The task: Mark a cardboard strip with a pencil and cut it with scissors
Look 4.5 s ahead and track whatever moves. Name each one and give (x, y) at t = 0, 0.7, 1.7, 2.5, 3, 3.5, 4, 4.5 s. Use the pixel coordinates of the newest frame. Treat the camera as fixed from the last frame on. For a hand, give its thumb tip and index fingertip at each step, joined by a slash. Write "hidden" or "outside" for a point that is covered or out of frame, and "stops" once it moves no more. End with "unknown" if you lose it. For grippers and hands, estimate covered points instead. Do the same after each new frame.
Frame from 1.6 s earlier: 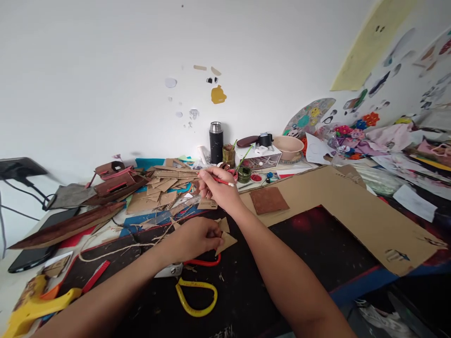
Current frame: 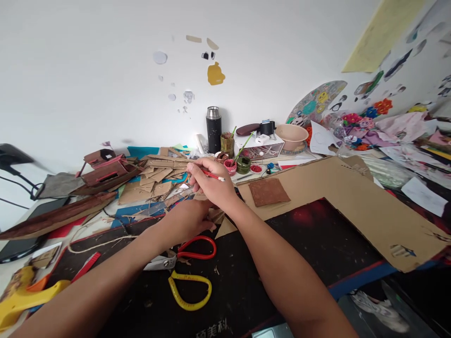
red pencil: (211, 175) (209, 178) (214, 171) (212, 175) (207, 179) (220, 167) (209, 175) (209, 176)
left hand: (210, 224)/(211, 214) (215, 227)/(214, 218) (127, 217)/(128, 221) (147, 178)/(145, 179) (144, 177)/(149, 180) (168, 199)/(166, 185) (168, 193)/(166, 187) (163, 181)/(159, 175)
right hand: (187, 164)/(188, 172) (184, 167)/(186, 176) (186, 161)/(194, 178) (186, 163)/(191, 182) (181, 169)/(186, 187) (195, 152)/(199, 172) (185, 164)/(190, 182) (183, 167)/(188, 184)

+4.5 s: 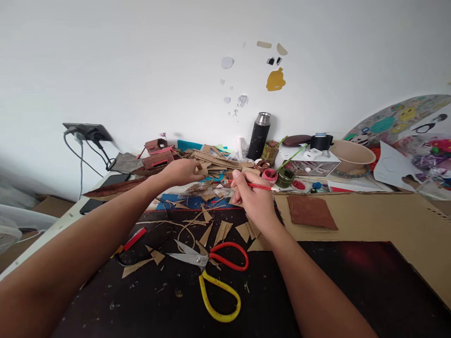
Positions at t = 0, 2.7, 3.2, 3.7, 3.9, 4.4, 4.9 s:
red pencil: (258, 186) (234, 204) (233, 205) (238, 203) (244, 197) (254, 189) (254, 188)
long brown boat hull: (116, 190) hidden hidden (141, 192) (100, 196) stops
right hand: (235, 171)/(233, 189) (215, 192)/(227, 207) (215, 193)/(227, 208) (217, 189)/(227, 205) (221, 183)/(226, 200) (232, 174)/(232, 189) (232, 173)/(232, 190)

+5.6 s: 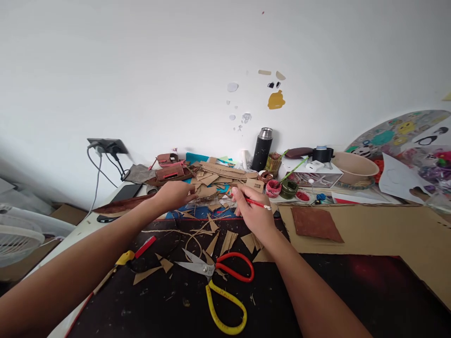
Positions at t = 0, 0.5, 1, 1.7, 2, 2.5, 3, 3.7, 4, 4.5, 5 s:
red pencil: (254, 202) (250, 203) (249, 205) (244, 207) (243, 208) (241, 209) (239, 209) (236, 211) (237, 211) (255, 202) (268, 192)
long boat-shaped cardboard piece: (224, 171) (224, 171) (224, 171) (237, 172) (236, 168) (237, 173) (238, 171) (230, 175) (230, 178) (224, 178) (220, 180)
left hand: (196, 195)/(191, 194) (202, 199)/(202, 193) (202, 183)/(200, 185) (222, 175)/(219, 174) (220, 167)/(220, 169) (216, 176)/(227, 167) (220, 174)/(224, 169) (214, 179)/(211, 183) (212, 186)/(210, 184) (201, 188)/(200, 191) (196, 195)/(199, 196)
right hand: (234, 187)/(235, 203) (231, 191)/(233, 207) (230, 192)/(232, 207) (229, 193)/(237, 209) (228, 194)/(237, 210) (227, 195)/(234, 212) (226, 196)/(232, 211) (223, 199)/(233, 215) (223, 200)/(233, 215) (234, 188)/(235, 203) (252, 174)/(248, 190)

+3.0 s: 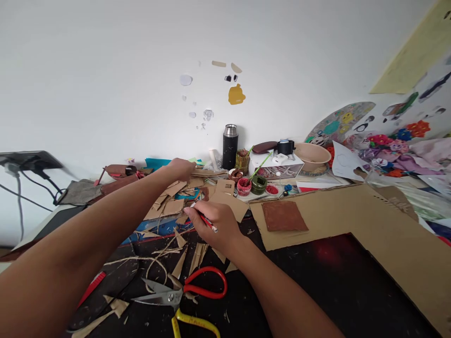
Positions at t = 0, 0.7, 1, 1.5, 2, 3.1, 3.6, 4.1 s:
red pencil: (205, 220) (201, 223) (202, 224) (221, 210) (233, 196) (239, 191) (235, 195) (231, 198)
long boat-shaped cardboard piece: (208, 173) (199, 179) (198, 182) (190, 184) (187, 185) stops
left hand: (188, 179)/(193, 172) (180, 186)/(178, 190) (178, 194)/(176, 192) (161, 201)/(162, 204) (154, 211)/(161, 210) (227, 245)/(222, 228) (231, 266)/(234, 234) (247, 268)/(248, 243)
right hand: (187, 208)/(198, 224) (184, 213)/(198, 228) (183, 214)/(198, 228) (195, 198)/(200, 214) (214, 180)/(214, 196) (221, 175)/(216, 192) (214, 180)/(212, 197) (209, 184)/(209, 201)

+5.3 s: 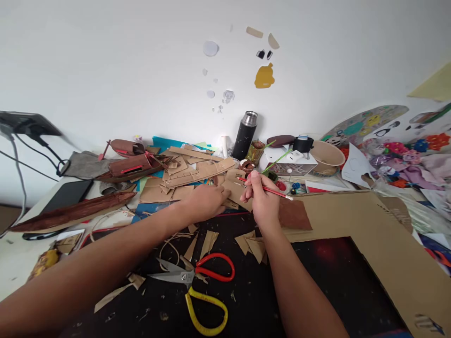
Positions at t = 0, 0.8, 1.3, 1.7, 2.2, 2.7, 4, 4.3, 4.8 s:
red pencil: (268, 189) (282, 194) (253, 202) (241, 211) (238, 214) (232, 216) (226, 219) (224, 222) (220, 222)
brown model boat with red-trimmed cabin: (129, 168) (129, 168) (129, 168) (138, 164) (137, 163) hidden (101, 165) stops
left hand: (224, 206)/(224, 197) (219, 201)/(217, 200) (171, 175)/(172, 163) (137, 177)/(131, 161) (135, 176)/(134, 161) unknown
right hand: (254, 171)/(246, 186) (265, 169)/(255, 186) (235, 183)/(231, 198) (221, 192)/(220, 207) (216, 196)/(218, 210) (213, 200)/(219, 214) (208, 204)/(214, 217) (206, 206)/(213, 220) (203, 207)/(211, 221)

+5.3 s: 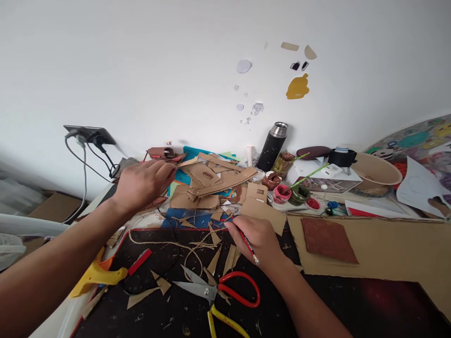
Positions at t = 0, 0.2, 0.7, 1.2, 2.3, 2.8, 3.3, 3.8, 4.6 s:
red pencil: (245, 240) (245, 240) (256, 226) (264, 223) (263, 230) (263, 229) (261, 229) (260, 230) (263, 229)
wide rectangular cardboard strip: (185, 163) (190, 159) (223, 191) (239, 203) (228, 200) (230, 194) (229, 193) (226, 190) (230, 194)
left hand: (175, 172)/(169, 178) (171, 165)/(166, 169) (204, 212)/(206, 212) (228, 229)/(227, 223) (229, 206)/(222, 207) (197, 180)/(200, 170) (225, 211)/(234, 190) (227, 216)/(250, 203) (235, 211)/(234, 204)
right hand: (229, 222)/(236, 237) (229, 223)/(236, 238) (237, 211)/(236, 222) (243, 204)/(242, 218) (234, 214)/(236, 225) (236, 211)/(237, 222) (234, 213)/(237, 223) (231, 215)/(231, 222) (238, 211)/(234, 220)

